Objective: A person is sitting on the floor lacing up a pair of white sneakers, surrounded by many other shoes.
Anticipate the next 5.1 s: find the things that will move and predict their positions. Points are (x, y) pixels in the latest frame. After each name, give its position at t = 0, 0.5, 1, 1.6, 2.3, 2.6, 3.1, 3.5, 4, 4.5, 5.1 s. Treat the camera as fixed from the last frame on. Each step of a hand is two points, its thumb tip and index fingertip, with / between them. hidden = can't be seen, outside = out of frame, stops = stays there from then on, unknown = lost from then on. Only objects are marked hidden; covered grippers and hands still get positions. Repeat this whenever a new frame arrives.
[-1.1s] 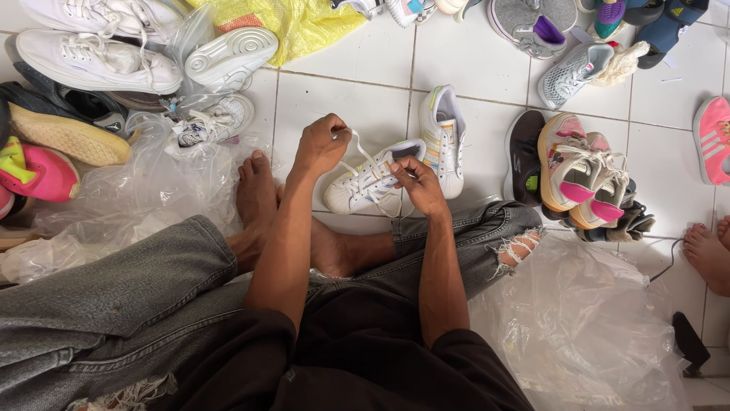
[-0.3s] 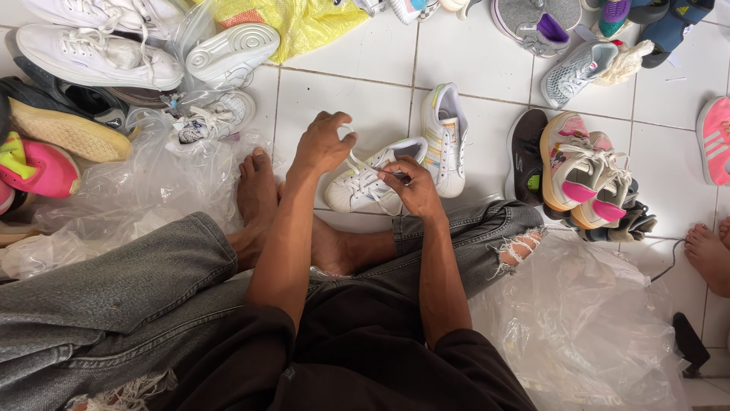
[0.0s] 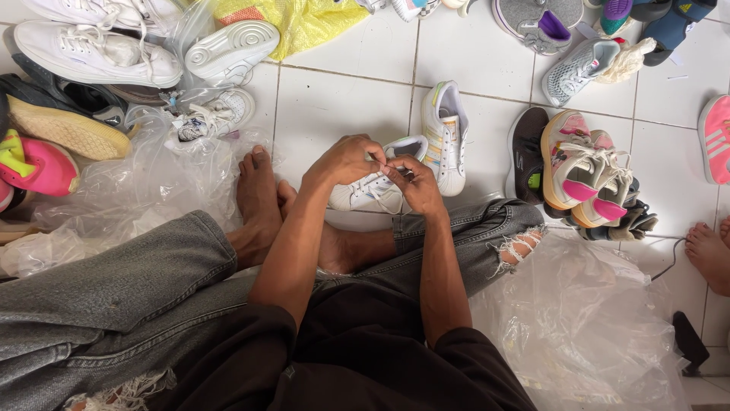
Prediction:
white shoelace: (378, 171) (374, 172) (368, 177) (365, 181) (367, 186) (368, 186) (369, 181) (368, 178) (372, 175) (381, 174) (382, 174)
left hand: (379, 165)/(382, 167) (370, 164)/(369, 167) (357, 170)/(352, 175) (356, 173)/(352, 181) (360, 179)/(360, 182) (357, 175)/(359, 184) (366, 185)/(366, 183) (366, 188)/(363, 183) (372, 184)/(376, 180) (378, 184)/(378, 182) (378, 179)/(379, 181)
right hand: (382, 169)/(384, 168) (380, 174)/(384, 167) (382, 172)/(394, 166) (383, 180)/(391, 159) (387, 184)/(391, 158) (388, 186)/(391, 157) (390, 183)/(393, 156) stops

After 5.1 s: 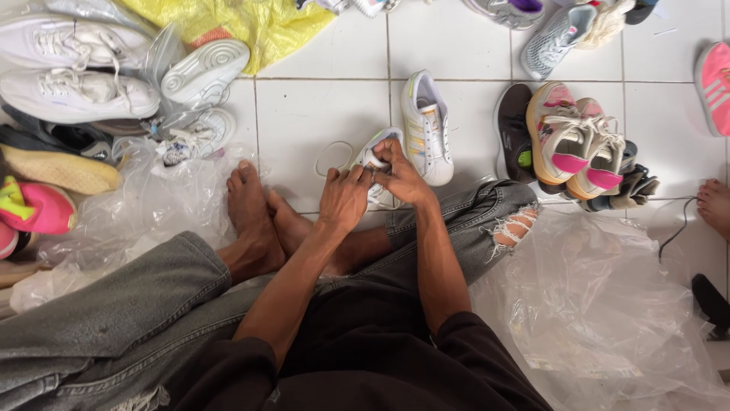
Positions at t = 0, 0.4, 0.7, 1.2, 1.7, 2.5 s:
left hand: (364, 178)/(365, 179) (362, 180)/(364, 183) (365, 185)/(363, 185) (374, 175)/(370, 170) (350, 166)/(356, 164) (375, 177)/(374, 179)
right hand: (376, 176)/(375, 150) (379, 177)/(375, 151) (378, 176)/(375, 151) (371, 181)/(372, 170) (375, 178)/(376, 175) (374, 172)/(370, 173)

